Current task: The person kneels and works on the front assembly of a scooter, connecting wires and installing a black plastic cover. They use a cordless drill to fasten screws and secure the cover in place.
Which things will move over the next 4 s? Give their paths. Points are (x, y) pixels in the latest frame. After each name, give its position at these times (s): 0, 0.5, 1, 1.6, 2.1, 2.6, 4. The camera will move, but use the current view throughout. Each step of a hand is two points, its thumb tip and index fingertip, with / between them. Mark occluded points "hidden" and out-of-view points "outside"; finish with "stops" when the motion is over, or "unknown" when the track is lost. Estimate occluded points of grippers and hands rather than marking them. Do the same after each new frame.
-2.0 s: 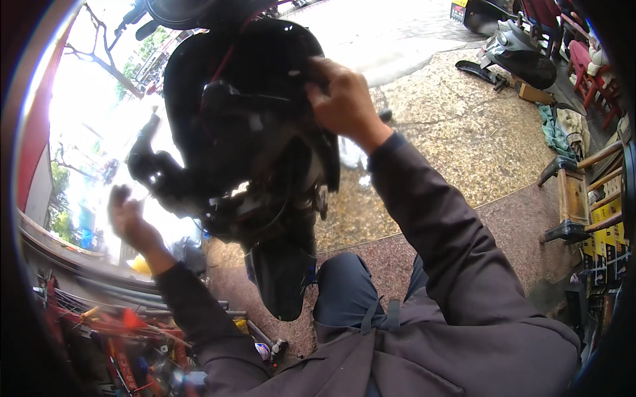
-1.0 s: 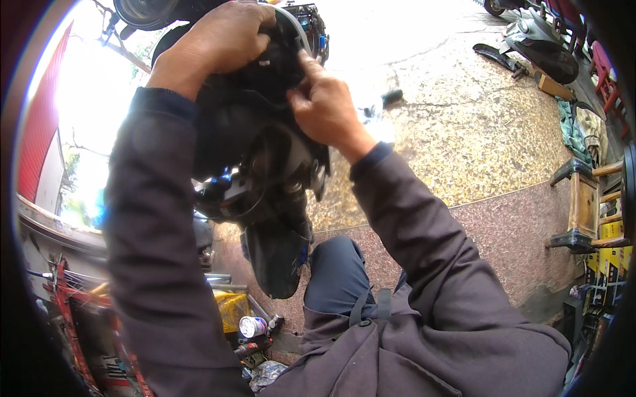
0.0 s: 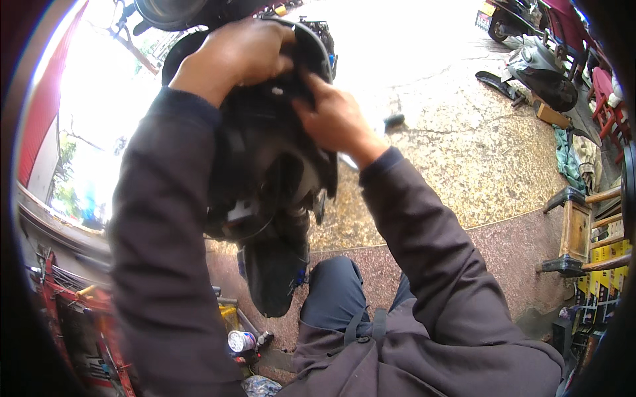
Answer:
black plastic scooter cover: (243, 154) (243, 154) (243, 154) (243, 154) (243, 154) (239, 159) (266, 121)
left hand: (281, 63)/(286, 40) (262, 79)/(281, 46) (252, 65)/(259, 44) (121, 126)/(128, 104) (138, 196)/(130, 179) (147, 193)/(140, 172) (168, 82)/(174, 88)
right hand: (297, 104)/(304, 69) (282, 87)/(289, 48) (279, 66)/(289, 50) (293, 59)/(294, 44) (294, 57)/(297, 42) (297, 55)/(285, 34) (301, 48)/(308, 35)

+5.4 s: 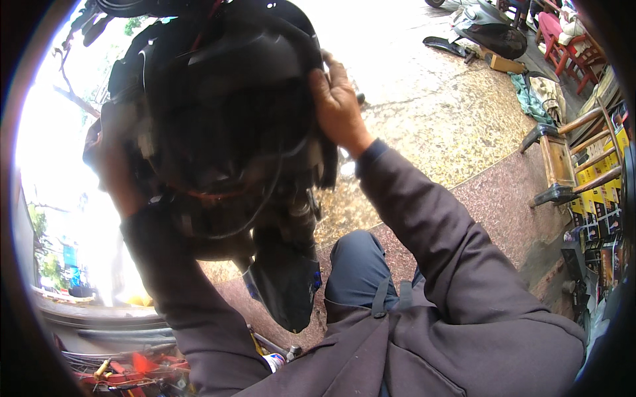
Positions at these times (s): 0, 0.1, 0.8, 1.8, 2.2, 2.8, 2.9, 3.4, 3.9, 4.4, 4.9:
black plastic scooter cover: (219, 119) (219, 115) (222, 122) (229, 117) (232, 121) (235, 119) (239, 120) (242, 117) (243, 114) (262, 106) (259, 114)
left hand: (104, 107)/(110, 113) (104, 109)/(111, 115) (106, 109)/(112, 115) (118, 104)/(122, 108) (123, 98)/(122, 104) (131, 92)/(123, 103) (135, 92)/(125, 104) (149, 145)/(134, 143) (161, 140)/(146, 134) (166, 211)/(156, 192) (197, 220)/(175, 185)
right hand: (307, 74)/(322, 50) (307, 74)/(320, 53) (305, 73)/(310, 61) (314, 88)/(314, 94) (290, 89)/(305, 71) (265, 90)/(319, 15) (269, 85)/(321, 9) (272, 84)/(318, 10) (268, 82)/(309, 7) (272, 76)/(314, 9) (280, 63)/(317, 2)

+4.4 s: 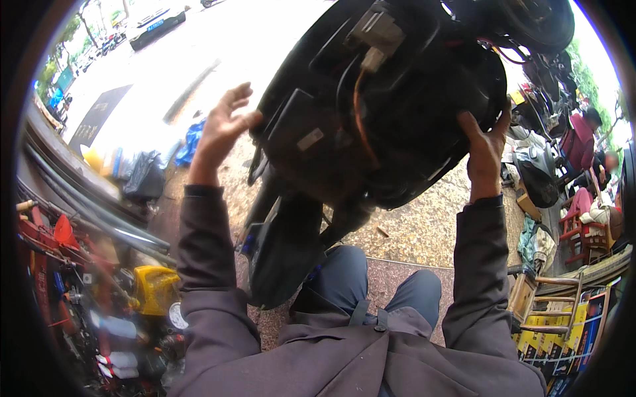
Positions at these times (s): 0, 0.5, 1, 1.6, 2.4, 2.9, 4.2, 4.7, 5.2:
black plastic scooter cover: (383, 104) (373, 111) (372, 111) (406, 104) (404, 105) (408, 105) (425, 109) (423, 111) (413, 105)
left hand: (260, 110)/(246, 83) (278, 145)/(265, 96) (279, 142)/(265, 92) (419, 52)/outside (411, 55)/outside (408, 56)/(384, 1) (465, 56)/(459, 45) stops
right hand: (458, 113)/(497, 97) (470, 111)/(503, 95) (472, 114)/(504, 100) (452, 114)/(497, 99) (455, 111)/(496, 94) (448, 52)/(475, 45) (472, 72)/(472, 56) (472, 78)/(476, 67) (473, 77)/(474, 68)

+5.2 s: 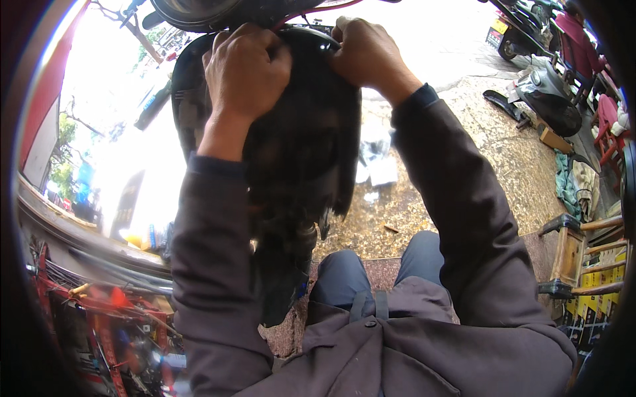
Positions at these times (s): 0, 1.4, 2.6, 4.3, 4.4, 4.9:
black plastic scooter cover: (270, 134) (262, 141) (250, 150) (269, 138) stops
left hand: (282, 49)/(276, 47) (231, 130)/(180, 83) (232, 113)/(197, 73) (229, 114)/(205, 77) (228, 114)/(205, 77) (224, 121)/(202, 79)
right hand: (333, 54)/(338, 40) (307, 45)/(329, 26) (285, 120)/(264, 67) (339, 52)/(337, 33) (342, 57)/(342, 33) (328, 77)/(338, 50)

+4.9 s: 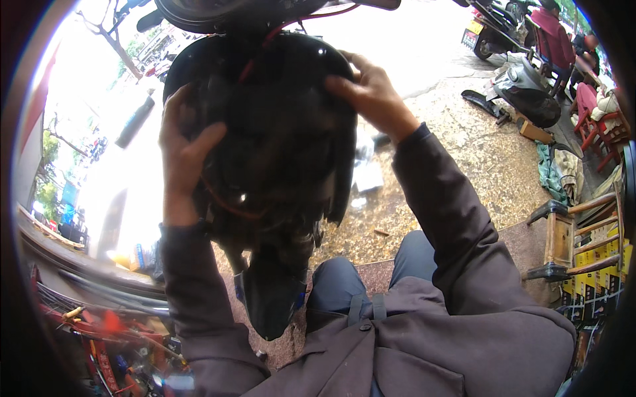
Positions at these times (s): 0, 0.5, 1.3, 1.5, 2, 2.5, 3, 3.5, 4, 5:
black plastic scooter cover: (266, 144) (263, 143) (262, 138) (261, 138) (263, 136) (264, 144) (254, 148) (248, 159) (248, 161) (268, 173)
left hand: (219, 128)/(195, 87) (223, 119)/(192, 87) (189, 136)/(174, 97) (191, 134)/(171, 97) (199, 126)/(177, 95) (205, 114)/(184, 87) (163, 127)/(156, 95) (150, 131)/(154, 125) (164, 134)/(160, 125) (268, 133)/(253, 93)
right hand: (323, 82)/(329, 57) (316, 89)/(331, 65) (326, 92)/(316, 59) (326, 88)/(300, 53) (331, 97)/(311, 57) (343, 132)/(345, 91) (361, 95)/(345, 70) (353, 153)/(347, 128) (354, 164)/(355, 141) (354, 184)/(340, 169)

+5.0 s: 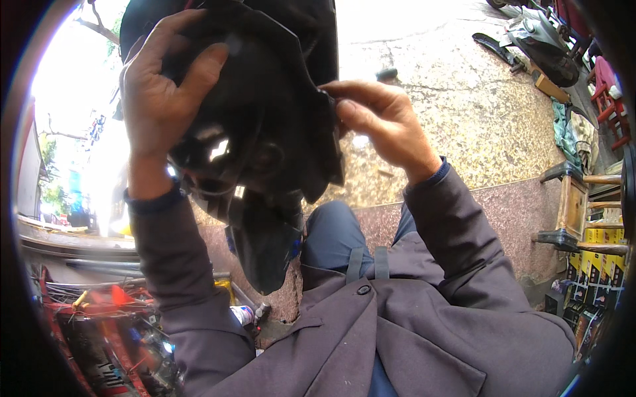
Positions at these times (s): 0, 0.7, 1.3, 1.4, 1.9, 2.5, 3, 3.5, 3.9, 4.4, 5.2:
black plastic scooter cover: (234, 104) (234, 93) (231, 98) (231, 95) (235, 99) (235, 99) (235, 99) (227, 97) (219, 114) (204, 110) (228, 98)
left hand: (216, 52)/(200, 15) (201, 28)/(189, 1) (257, 3)/outside (257, 4)/outside (280, 4)/outside outside outside (204, 48)/(192, 18) (174, 50)/(168, 47) (154, 48)/(157, 42) (150, 140)/(162, 128)
right hand: (337, 105)/(321, 90) (307, 16)/outside (307, 16)/(316, 6) (303, 4)/outside (290, 6)/outside (307, 1)/outside (306, 28)/(322, 17) (303, 34)/(319, 22) (299, 84)/(334, 11) (292, 77)/(333, 11) (302, 98)/(299, 88)

